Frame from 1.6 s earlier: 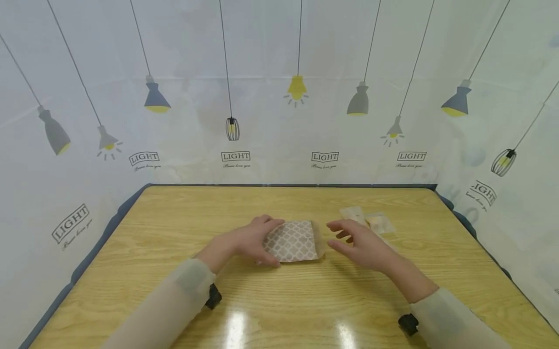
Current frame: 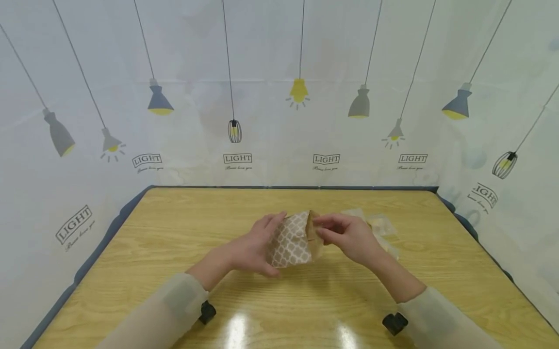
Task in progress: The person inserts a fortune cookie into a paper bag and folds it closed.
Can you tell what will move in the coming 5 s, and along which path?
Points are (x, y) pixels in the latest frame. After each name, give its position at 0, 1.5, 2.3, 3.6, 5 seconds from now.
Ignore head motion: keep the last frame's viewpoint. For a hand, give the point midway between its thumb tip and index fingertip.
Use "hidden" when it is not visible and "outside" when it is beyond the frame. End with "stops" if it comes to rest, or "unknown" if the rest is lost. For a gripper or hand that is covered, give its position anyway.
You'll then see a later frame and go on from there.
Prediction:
wrapped fortune cookie: (389, 249) (389, 249) (389, 249) (376, 254) (346, 235)
right hand: (315, 226) (321, 230) (386, 235) (375, 248) (347, 226)

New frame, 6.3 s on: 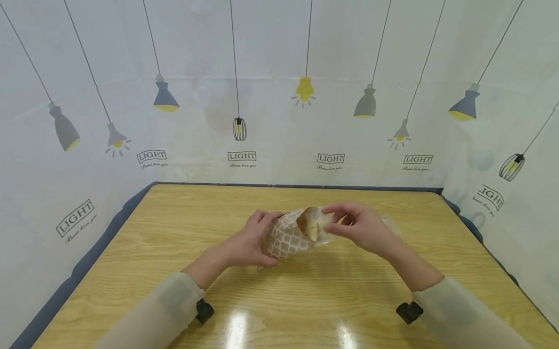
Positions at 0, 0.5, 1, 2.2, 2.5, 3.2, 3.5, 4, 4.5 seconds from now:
wrapped fortune cookie: (391, 226) (391, 226) (391, 226) (391, 226) (391, 226) (391, 226) (385, 228) (393, 234) (375, 236)
right hand: (322, 219) (321, 220) (315, 223) (377, 213) (386, 214) (377, 214) (378, 221) (383, 225) (369, 223)

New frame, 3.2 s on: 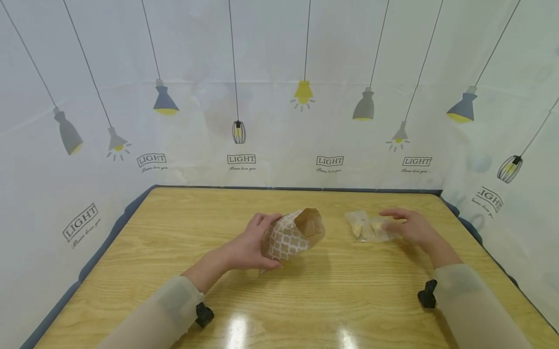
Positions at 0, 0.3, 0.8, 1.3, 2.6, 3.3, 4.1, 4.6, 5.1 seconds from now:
wrapped fortune cookie: (381, 229) (383, 230) (391, 236) (372, 238) (324, 228) (315, 230) (310, 233) (304, 231) (303, 232)
right hand: (377, 216) (377, 223) (383, 227) (368, 225) (327, 219) (322, 223) (317, 226) (345, 213) (360, 216)

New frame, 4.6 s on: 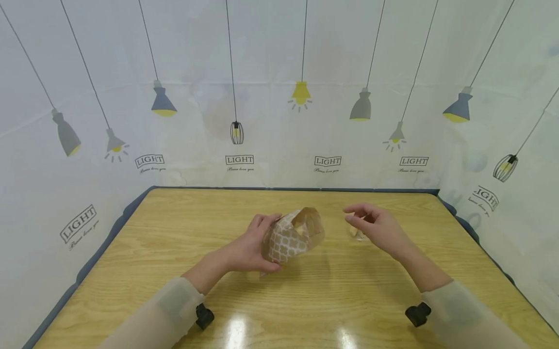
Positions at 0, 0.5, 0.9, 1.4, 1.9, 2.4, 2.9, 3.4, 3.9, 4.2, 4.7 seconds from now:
wrapped fortune cookie: (356, 231) (356, 231) (356, 231) (355, 226) (357, 230) (355, 234) (347, 231) (333, 228) (316, 230) (312, 231) (307, 233)
right hand: (342, 213) (358, 215) (354, 218) (351, 222) (351, 226) (348, 226) (348, 221) (336, 221) (319, 221) (314, 224) (307, 227)

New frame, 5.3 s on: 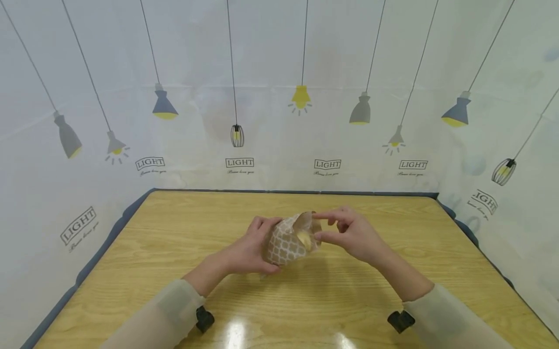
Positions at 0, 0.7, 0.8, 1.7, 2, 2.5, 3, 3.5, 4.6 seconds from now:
patterned brown paper bag: (288, 241) (289, 244) (288, 244) (287, 226) (294, 225) (303, 226) (301, 235) (301, 230) (304, 239)
left hand: (282, 241) (283, 242) (284, 242) (280, 231) (288, 231) (286, 221) (286, 227) (284, 225) (289, 228)

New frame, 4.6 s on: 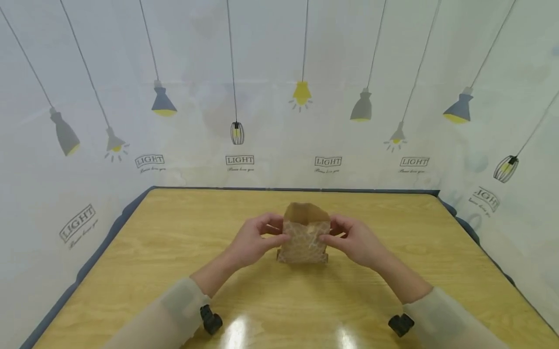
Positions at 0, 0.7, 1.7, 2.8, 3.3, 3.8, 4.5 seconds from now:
patterned brown paper bag: (305, 238) (302, 232) (303, 241) (302, 246) (303, 253) (302, 255) (302, 267)

